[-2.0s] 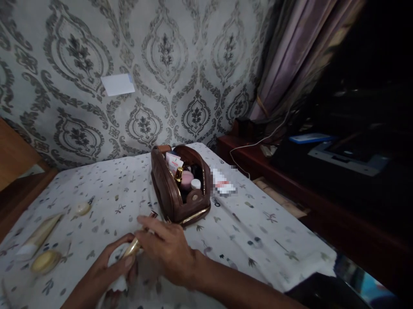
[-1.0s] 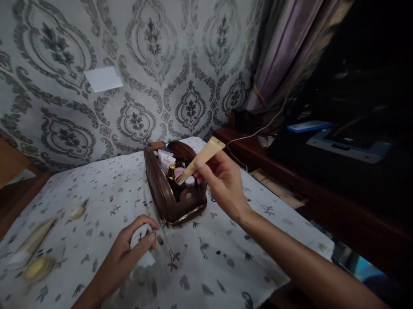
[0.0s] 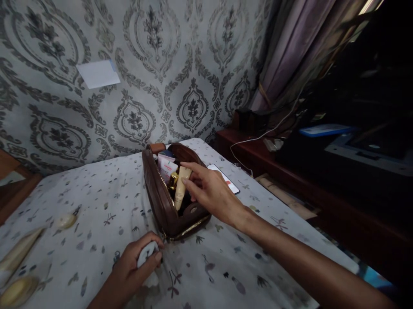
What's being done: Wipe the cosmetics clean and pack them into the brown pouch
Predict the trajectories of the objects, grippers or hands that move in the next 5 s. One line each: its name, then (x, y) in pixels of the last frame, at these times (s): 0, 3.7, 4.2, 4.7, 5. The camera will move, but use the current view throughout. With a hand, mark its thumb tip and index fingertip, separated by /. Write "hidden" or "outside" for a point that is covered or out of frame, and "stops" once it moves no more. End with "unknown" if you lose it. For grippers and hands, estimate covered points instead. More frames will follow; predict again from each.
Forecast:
slim beige tube with gold cap: (182, 187) hidden (234, 175) (212, 152) (186, 158)
crumpled white wipe: (148, 253) hidden hidden (170, 178) (170, 179)

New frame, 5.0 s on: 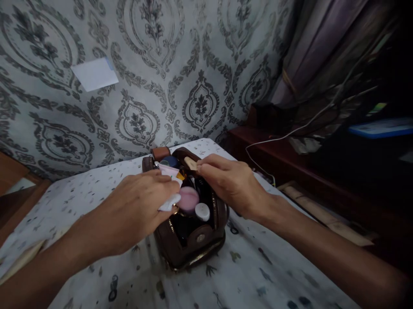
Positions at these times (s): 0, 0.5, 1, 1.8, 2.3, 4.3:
wide cream tube with white cap: (23, 260) (23, 260) (23, 260) (23, 260) (23, 260) outside
crumpled white wipe: (170, 201) (169, 201) (168, 199) (159, 189) (114, 253) hidden
left hand: (175, 204)/(171, 205) (174, 205)/(169, 206) (176, 203)/(176, 204) (175, 191)/(176, 186) (122, 253)/(123, 252) (102, 308)/(110, 274)
right hand: (202, 173)/(193, 177) (198, 181)/(190, 186) (204, 182)/(194, 188) (217, 208)/(198, 210) (174, 226)/(165, 224) unknown

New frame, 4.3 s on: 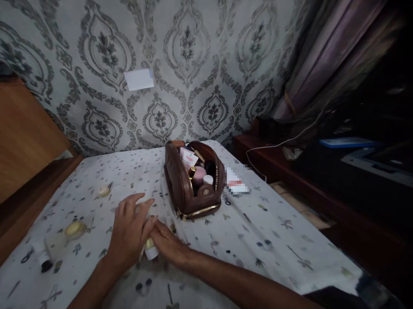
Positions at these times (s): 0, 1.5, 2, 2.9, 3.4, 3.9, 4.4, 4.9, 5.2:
wide cream tube with white cap: (149, 244) (153, 216) (145, 227) (161, 195) (161, 198) (159, 204) (198, 200) (248, 160) (236, 164)
crumpled white wipe: hidden (143, 237) (139, 227) (146, 207) (146, 211) (138, 213) (150, 204) (214, 208) (215, 216)
left hand: (152, 213)/(153, 202) (147, 205)/(149, 201) (142, 200)/(140, 201) (153, 208)/(154, 196) (151, 207)/(152, 201) (144, 218)/(148, 204) (160, 216)/(162, 208) (185, 205)/(206, 187) (193, 211)/(210, 195)

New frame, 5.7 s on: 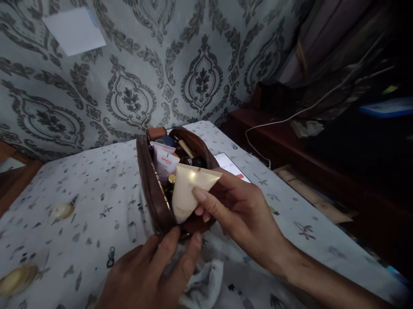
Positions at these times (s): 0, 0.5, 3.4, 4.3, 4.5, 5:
wide cream tube with white cap: (190, 191) (175, 191) (163, 145) hidden hidden hidden
round yellow jar: (16, 281) (16, 281) (16, 281) (18, 276) (18, 275) (87, 279)
crumpled white wipe: (205, 285) (205, 286) (149, 269) hidden hidden (70, 305)
left hand: (170, 266)/(198, 235) (168, 265)/(192, 235) (145, 286)/(151, 263) (12, 274)/(14, 271) (18, 283)/(11, 281) (93, 294)/(95, 265)
right hand: (192, 191)/(191, 190) (172, 193)/(185, 188) (181, 164)/(179, 154) (87, 307)/outside outside (71, 293)/(81, 267)

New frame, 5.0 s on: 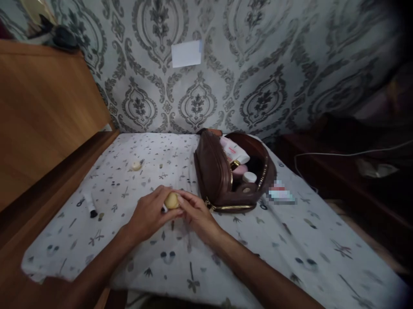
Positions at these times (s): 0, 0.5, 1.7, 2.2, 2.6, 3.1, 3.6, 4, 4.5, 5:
round yellow jar: (172, 201) (180, 207) (210, 193) (252, 172) (246, 172) (244, 178) (239, 177) stops
crumpled white wipe: (165, 208) (179, 189) (174, 218) (174, 214) (181, 221) (182, 220) (182, 220) (182, 219) (178, 210) (177, 205)
left hand: (179, 207)/(176, 196) (184, 186)/(187, 194) (175, 190)/(180, 210) (179, 196)/(181, 209) (187, 202)/(186, 216) (187, 201)/(187, 215) (187, 201)/(188, 216) (188, 199)/(189, 215) (184, 190)/(180, 204) (141, 164)/(142, 160)
right hand: (178, 197)/(171, 193) (176, 213)/(178, 202) (200, 202)/(206, 190) (247, 177)/(246, 167) (243, 178)/(244, 170) (245, 176)/(242, 178) (238, 189)/(240, 197) (244, 191)/(239, 194) (189, 220)/(204, 236) (172, 201)/(171, 208)

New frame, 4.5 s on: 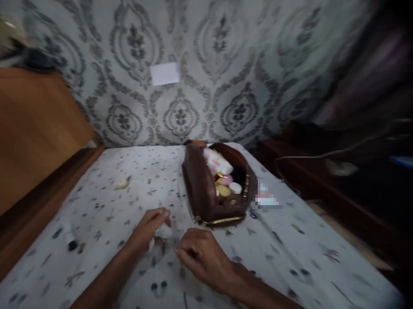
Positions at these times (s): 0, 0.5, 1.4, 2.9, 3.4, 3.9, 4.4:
small pale yellow jar: (122, 183) hidden hidden (167, 211) (162, 218) (168, 220) (164, 213)
crumpled white wipe: (162, 233) (162, 227) (161, 217) (158, 213) (152, 220) (159, 219) (150, 212)
left hand: (168, 209)/(165, 225) (122, 183)/(124, 178) (159, 215)/(159, 219) (161, 214)/(165, 199) (152, 205)/(156, 211) (163, 219)/(165, 215) (153, 205)/(162, 206)
right hand: (174, 244)/(191, 261) (154, 224)/(154, 231) (168, 220)/(159, 218) (166, 217)/(163, 210) (157, 225)/(163, 217) (161, 227)/(161, 222) (159, 223)/(164, 210)

